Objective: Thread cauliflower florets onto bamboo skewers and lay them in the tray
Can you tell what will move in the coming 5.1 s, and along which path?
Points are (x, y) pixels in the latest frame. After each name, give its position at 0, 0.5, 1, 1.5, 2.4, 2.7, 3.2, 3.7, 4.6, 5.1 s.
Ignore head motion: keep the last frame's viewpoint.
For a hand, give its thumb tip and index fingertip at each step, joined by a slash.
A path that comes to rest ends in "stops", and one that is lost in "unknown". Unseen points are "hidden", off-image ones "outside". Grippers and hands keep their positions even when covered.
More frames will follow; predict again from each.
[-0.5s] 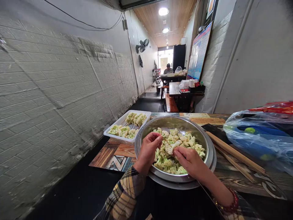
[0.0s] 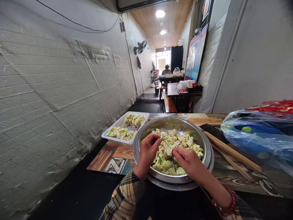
bamboo skewer with cauliflower florets: (176, 150) (178, 151) (177, 148) (171, 151) (172, 151) (174, 150) (187, 144) (190, 143) (179, 155) (177, 157)
cauliflower floret: hidden hidden hidden hidden hidden hidden hidden (172, 152) (160, 139) (159, 139)
left hand: (162, 139)/(161, 139) (165, 141)/(163, 141) (169, 144)/(168, 144) (166, 140)/(168, 147) (166, 139)/(162, 150) (169, 141)/(165, 152) (169, 159)/(170, 157) (173, 154)/(174, 153) (161, 142)/(161, 135) (162, 143)/(161, 135)
right hand: (174, 152)/(176, 161) (176, 151)/(179, 161) (175, 148)/(178, 158) (171, 152)/(170, 159) (173, 151)/(173, 160) (175, 150)/(174, 159) (189, 143)/(185, 149) (193, 142)/(187, 148) (179, 155)/(179, 163) (178, 156)/(179, 165)

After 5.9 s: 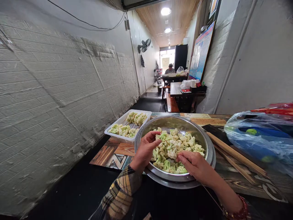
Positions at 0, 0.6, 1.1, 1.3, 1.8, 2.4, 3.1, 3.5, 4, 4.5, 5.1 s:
bamboo skewer with cauliflower florets: (178, 156) (178, 156) (178, 156) (177, 157) (177, 157) (177, 158) (177, 156) (179, 155) (185, 149) (194, 144) (195, 143)
cauliflower floret: (158, 137) (161, 139) (163, 138) (162, 139) (159, 140) (160, 142) (165, 142) (169, 144) hidden hidden hidden
left hand: (162, 141)/(161, 134) (164, 142)/(163, 136) (160, 136)/(165, 139) (163, 138)/(163, 143) (163, 140)/(162, 145) (164, 145)/(162, 147) (168, 143)/(166, 148) (171, 144)/(169, 149) (163, 134)/(165, 135) (169, 143)/(169, 143) (171, 144)/(171, 146)
right hand: (179, 156)/(179, 165) (179, 156)/(181, 165) (180, 156)/(181, 165) (179, 157)/(182, 166) (178, 158)/(180, 167) (178, 158)/(181, 168) (178, 158)/(178, 165) (180, 157)/(182, 166) (186, 149)/(186, 158) (195, 145)/(193, 153) (196, 145)/(194, 153)

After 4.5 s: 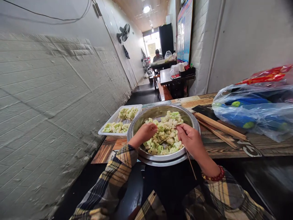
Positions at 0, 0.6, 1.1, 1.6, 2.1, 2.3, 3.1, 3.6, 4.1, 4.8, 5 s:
bamboo skewer with cauliflower florets: (177, 127) (178, 126) (176, 127) (168, 137) (167, 139) (167, 139) (167, 140) stops
cauliflower floret: hidden (160, 124) (153, 125) (149, 124) (149, 127) (147, 127) (146, 125) (150, 128) (148, 126) (146, 125) (146, 125)
left hand: (158, 131)/(158, 131) (160, 132)/(161, 134) (153, 125)/(151, 124) (149, 126)/(149, 123) (147, 127)/(148, 127) (151, 132)/(151, 122) (147, 128)/(146, 126) (152, 129)/(152, 126) (150, 129)/(149, 125) (146, 127)/(146, 125) (146, 127)/(145, 125)
right hand: (178, 128)/(177, 135) (178, 128)/(178, 135) (178, 129)/(179, 138) (170, 137)/(172, 144) (168, 140)/(170, 146) (168, 140)/(170, 146) (168, 142)/(170, 148) (167, 143)/(167, 148) (167, 142)/(168, 147) (167, 143)/(164, 144) (167, 143)/(164, 144)

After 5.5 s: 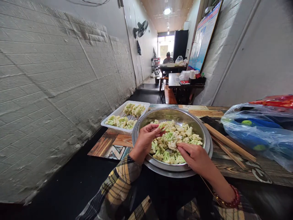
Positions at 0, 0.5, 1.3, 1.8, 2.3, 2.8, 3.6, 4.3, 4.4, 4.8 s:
bamboo skewer with cauliflower florets: (177, 146) (177, 147) (177, 147) (177, 148) (180, 147) (171, 149) (172, 147) (174, 146) (172, 146) (168, 148)
cauliflower floret: (162, 126) (160, 130) (162, 132) (163, 132) (163, 131) (160, 130) (162, 131) (163, 131) (162, 130) (157, 129)
left hand: (162, 128)/(160, 127) (162, 131)/(160, 131) (163, 133)/(162, 135) (165, 135)/(164, 137) (162, 128)/(164, 131) (159, 128)/(160, 131) (162, 128)/(163, 133) (162, 128)/(164, 133) (161, 127)/(163, 129) (155, 126)/(158, 128)
right hand: (179, 149)/(175, 149) (180, 150)/(175, 149) (180, 150)/(176, 152) (180, 150)/(177, 154) (181, 147)/(184, 157) (172, 151)/(168, 148) (174, 150)/(170, 149) (176, 148)/(172, 152) (175, 148)/(170, 149) (171, 150)/(167, 152)

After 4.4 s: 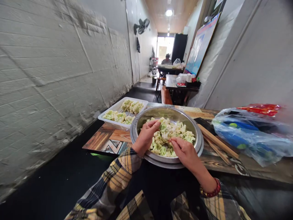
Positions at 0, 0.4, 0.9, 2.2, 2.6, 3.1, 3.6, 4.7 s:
bamboo skewer with cauliflower florets: (170, 140) (165, 142) (163, 143) (165, 144) (166, 145) (171, 138) (154, 112) (127, 115)
left hand: (161, 122)/(163, 124) (156, 120)/(158, 123) (159, 122)/(159, 124) (159, 126)/(161, 124) (160, 126)/(162, 124) (134, 123)/(138, 120) (122, 143)/(125, 142) (130, 141)/(131, 143)
right hand: (173, 142)/(168, 143) (170, 143)/(166, 145) (169, 146)/(164, 145) (170, 146)/(167, 150) (170, 145)/(167, 149) (173, 137)/(170, 143) (162, 117)/(159, 118) (132, 111)/(132, 113)

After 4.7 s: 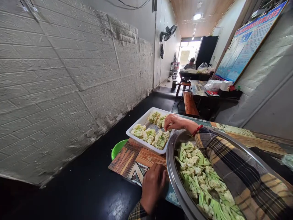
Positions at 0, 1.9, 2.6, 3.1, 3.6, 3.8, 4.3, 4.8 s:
bamboo skewer with cauliflower florets: (163, 135) (160, 139) stops
left hand: (164, 171)/(165, 174) (164, 172)/(165, 174) (164, 172)/(165, 174) (164, 172)/(165, 173) (164, 172)/(165, 174) (164, 172)/(165, 173) (166, 170)/(166, 164) (200, 182)/(189, 159)
right hand: (166, 129)/(166, 131) (170, 131)/(166, 131) (172, 136)/(162, 136) (166, 139)/(156, 138) (168, 137)/(158, 133) (173, 133)/(164, 127) (235, 164)/(222, 150) (281, 213)/(259, 198)

